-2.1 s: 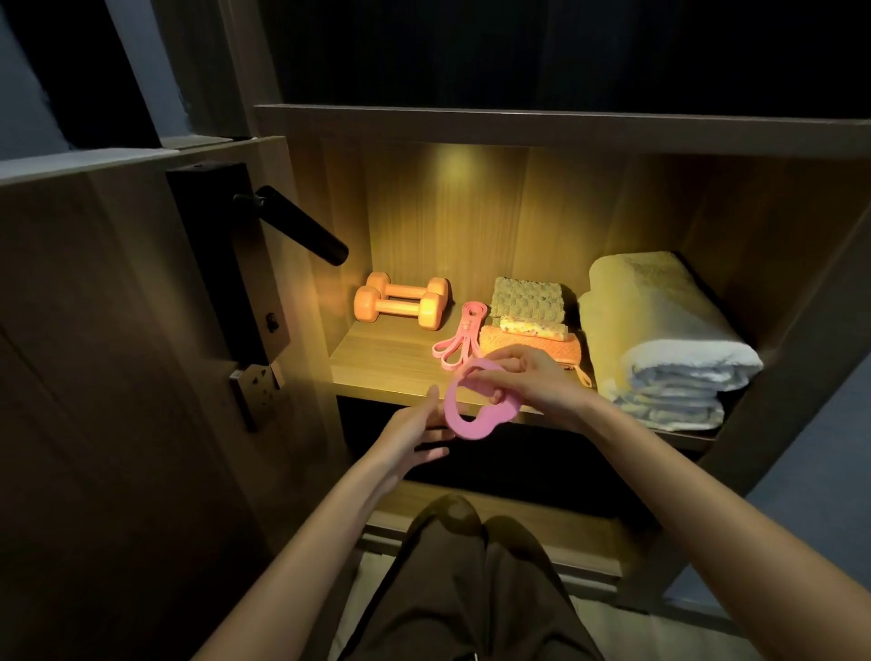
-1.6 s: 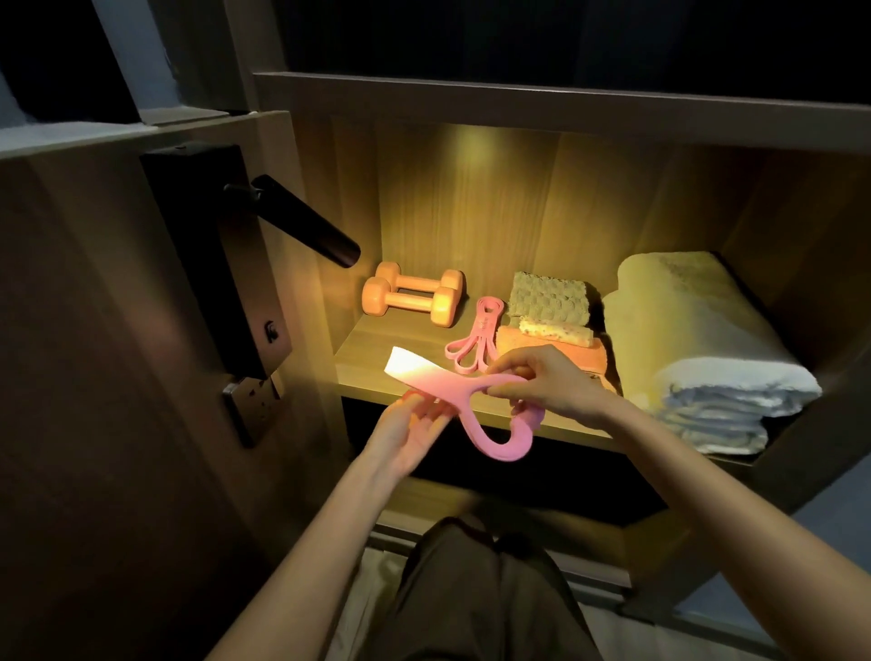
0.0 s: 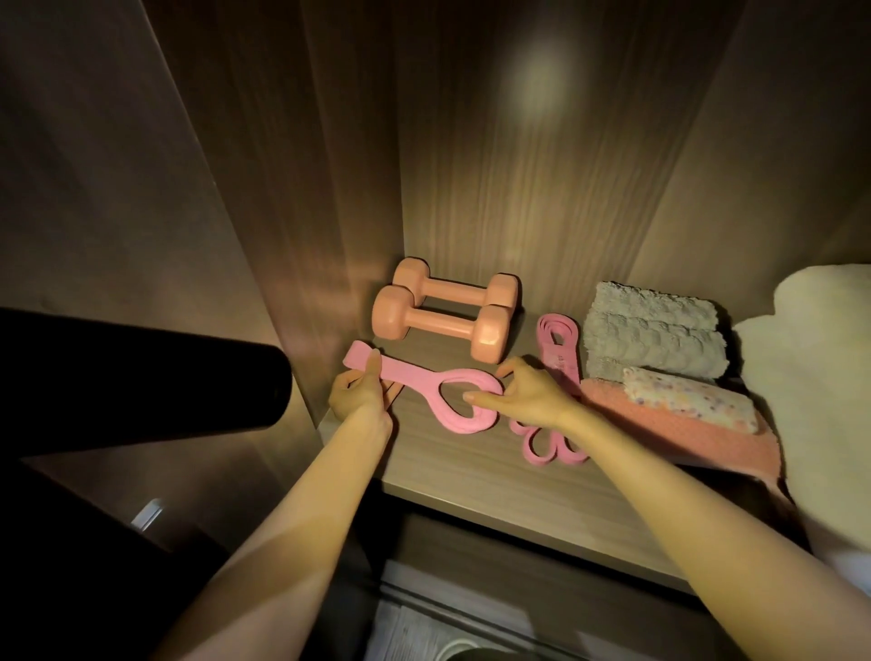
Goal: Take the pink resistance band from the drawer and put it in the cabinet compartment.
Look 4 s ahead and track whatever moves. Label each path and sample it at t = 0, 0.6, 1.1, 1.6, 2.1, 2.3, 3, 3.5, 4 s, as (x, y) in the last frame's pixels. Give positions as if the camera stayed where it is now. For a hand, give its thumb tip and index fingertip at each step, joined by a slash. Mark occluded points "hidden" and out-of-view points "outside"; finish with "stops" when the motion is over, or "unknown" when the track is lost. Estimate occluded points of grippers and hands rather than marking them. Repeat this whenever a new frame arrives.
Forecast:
left hand: (381, 359)/(374, 372) (391, 350)/(384, 361) (394, 342)/(366, 360) (407, 367)/(402, 349) (424, 388)/(414, 353) (459, 435)/(458, 396) (481, 469)/(476, 416) (481, 472)/(477, 424) (564, 447)/(553, 399)
right hand: (465, 396)/(490, 386) (482, 386)/(493, 391) (486, 384)/(508, 383) (465, 397)/(476, 374) (489, 414)/(489, 377) (543, 456)/(542, 423) (537, 500)/(551, 446) (528, 503)/(537, 449) (622, 470)/(612, 413)

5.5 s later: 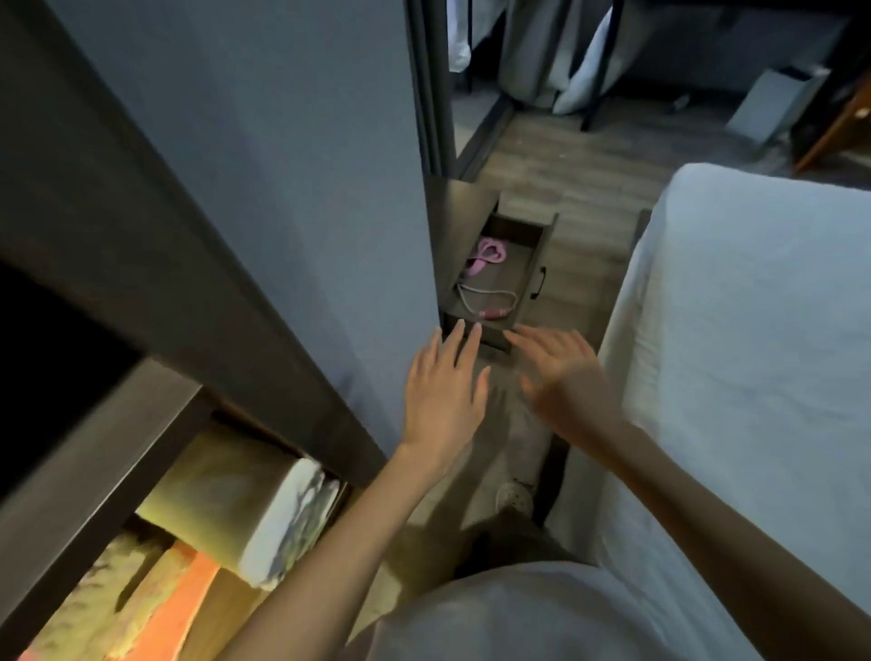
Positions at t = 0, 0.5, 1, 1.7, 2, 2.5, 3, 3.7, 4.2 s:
pink figure-8 resistance band: (486, 255) (486, 255) (486, 255) (486, 255) (486, 255) (486, 255) (481, 259) (500, 250) (548, 216)
pink exercise cord with foam handles and grey sleeve: (487, 301) (487, 301) (487, 301) (487, 301) (487, 301) (487, 301) (483, 310) (485, 271) (538, 252)
left hand: (485, 368)/(472, 323) (527, 213)/(513, 189) (500, 166)/(479, 149) (491, 222)/(477, 234) (492, 256)/(480, 266) (488, 287)/(466, 296) (473, 290)/(453, 289) (483, 268)/(477, 267) (522, 257)/(521, 253)
right hand: (526, 378)/(514, 339) (563, 238)/(551, 210) (540, 169)/(525, 151) (517, 199)/(503, 205) (506, 229)/(494, 235) (504, 263)/(484, 256) (482, 266)/(472, 260) (505, 249)/(500, 248) (553, 215)/(549, 212)

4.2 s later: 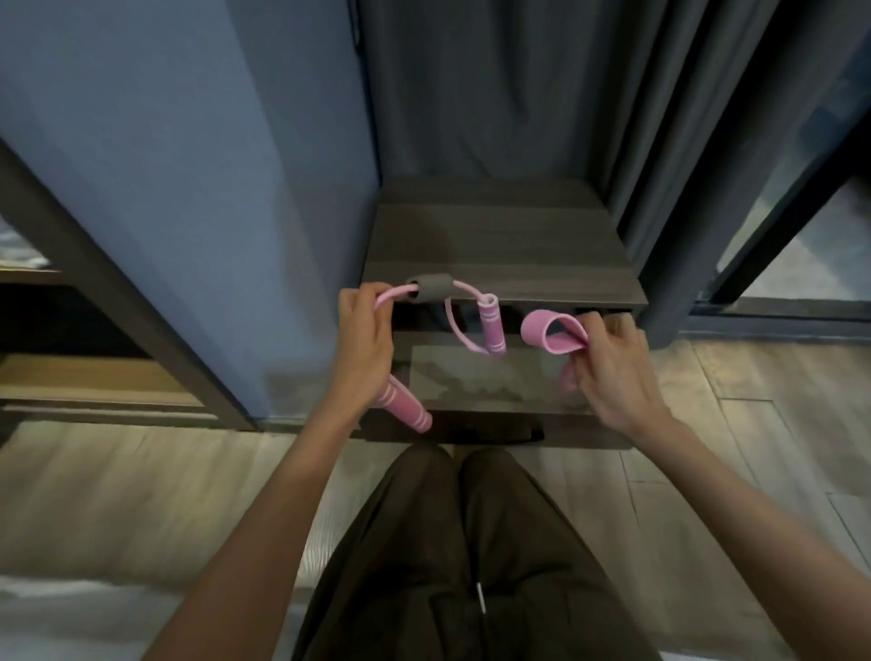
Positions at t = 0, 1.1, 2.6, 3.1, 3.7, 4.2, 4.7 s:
pink figure-8 resistance band: (561, 341) (548, 409) (525, 300) (486, 60) outside outside outside
pink exercise cord with foam handles and grey sleeve: (430, 334) (415, 422) (438, 307) (397, 150) outside outside outside
dark wooden nightstand drawer: (490, 376) (502, 372) (497, 296) (500, 143) hidden hidden hidden
left hand: (386, 301)/(398, 298) (471, 406)/(457, 373) (448, 303)/(437, 292) (392, 130)/(389, 146) outside outside outside
right hand: (577, 352)/(575, 340) (538, 413)/(541, 367) (522, 307)/(514, 280) (460, 120)/(454, 73) (7, 94)/outside outside outside

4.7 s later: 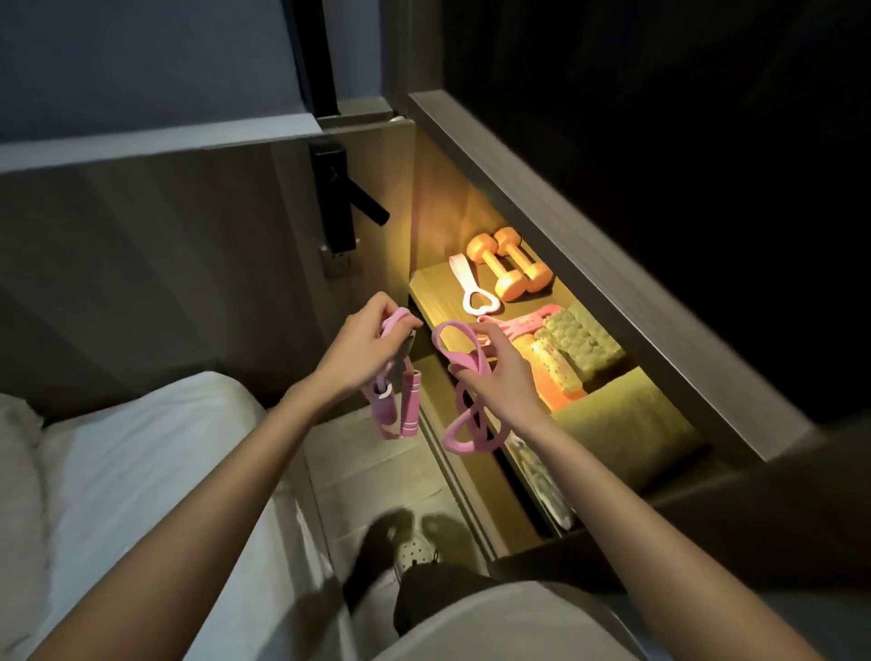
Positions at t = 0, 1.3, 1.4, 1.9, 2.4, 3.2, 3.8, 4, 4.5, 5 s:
pink figure-8 resistance band: (471, 386) (476, 323) (475, 328) (459, 369) (478, 361) (478, 373) stops
pink exercise cord with foam handles and grey sleeve: (397, 382) (434, 287) (438, 301) (408, 337) (417, 332) (411, 324) (407, 348) (396, 349) (369, 351) (392, 332)
left hand: (419, 317)/(406, 322) (467, 263)/(460, 264) (466, 273)/(461, 274) (430, 304)/(434, 305) (439, 303)/(441, 306) (419, 300)/(422, 305) (402, 320)/(418, 317) (405, 317)/(413, 324) (392, 306)/(393, 310) (385, 298)/(389, 303)
right hand: (451, 366)/(462, 326) (478, 302)/(485, 325) (478, 309)/(495, 316) (461, 358)/(472, 347) (475, 361)/(490, 342) (423, 323)/(444, 311) (421, 332)/(440, 337) (406, 332)/(422, 338) (347, 346)/(357, 349) (376, 356)/(402, 339)

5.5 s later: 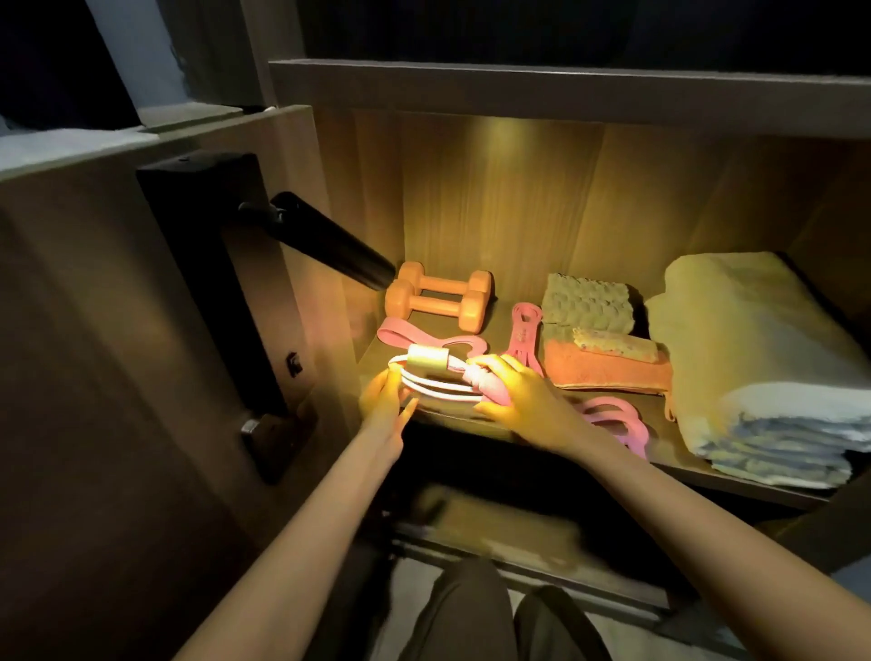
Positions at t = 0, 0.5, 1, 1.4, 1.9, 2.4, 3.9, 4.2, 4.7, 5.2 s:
pink exercise cord with foam handles and grey sleeve: (450, 377) (421, 365) (421, 368) (426, 370) (428, 378) (427, 389) (538, 411) (571, 405) (542, 370) (513, 336)
left hand: (400, 369)/(410, 368) (390, 360)/(396, 351) (399, 381)/(399, 337) (393, 389)/(400, 343) (397, 391)/(388, 351) (388, 390)/(393, 360) (539, 344)/(531, 327) (553, 386)/(550, 384) (582, 392)/(552, 377) (529, 338)/(516, 318)
right hand: (474, 403)/(468, 360) (438, 386)/(423, 348) (422, 374)/(427, 346) (443, 364)/(433, 340) (450, 379)/(445, 363) (434, 432)/(425, 397) (552, 362)/(548, 373) (623, 320)/(611, 338) (594, 301)/(588, 323) (535, 284)/(541, 281)

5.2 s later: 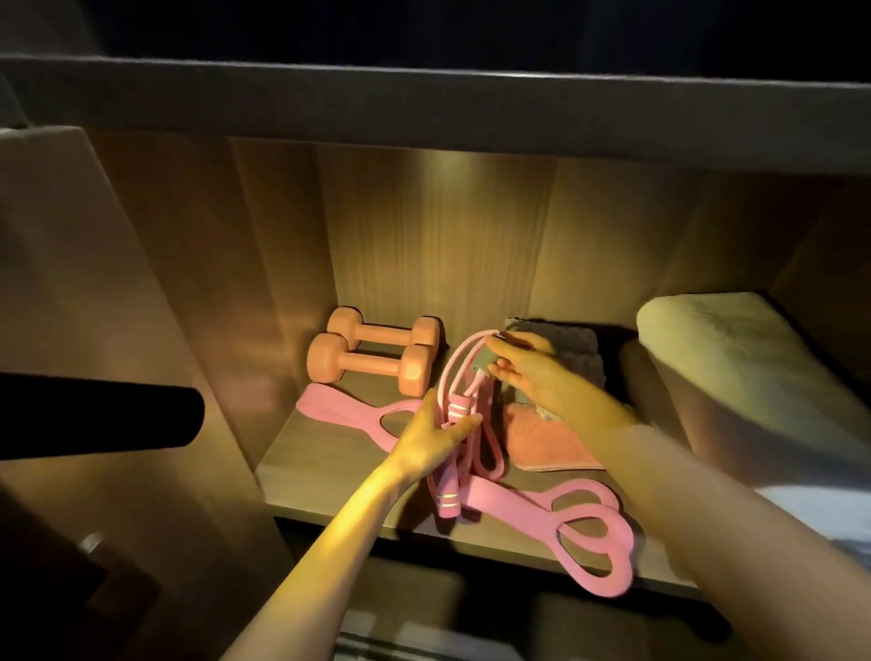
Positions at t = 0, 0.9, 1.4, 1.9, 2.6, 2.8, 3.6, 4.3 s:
pink exercise cord with foam handles and grey sleeve: (460, 412) (445, 407) (442, 415) (452, 413) (452, 415) (450, 408) (459, 377) (454, 400)
left hand: (478, 417)/(463, 387) (453, 416)/(431, 375) (442, 403)/(429, 378) (445, 402)/(434, 375) (456, 407)/(441, 367) (443, 400)/(441, 367) (462, 366)/(445, 344) (460, 380)/(454, 368)
right hand: (484, 343)/(492, 339) (459, 376)/(468, 356) (474, 435)/(457, 407) (479, 419)/(469, 402) (455, 389)/(465, 391) (455, 377)/(462, 376) (477, 360)/(471, 356) (474, 377)/(442, 362)

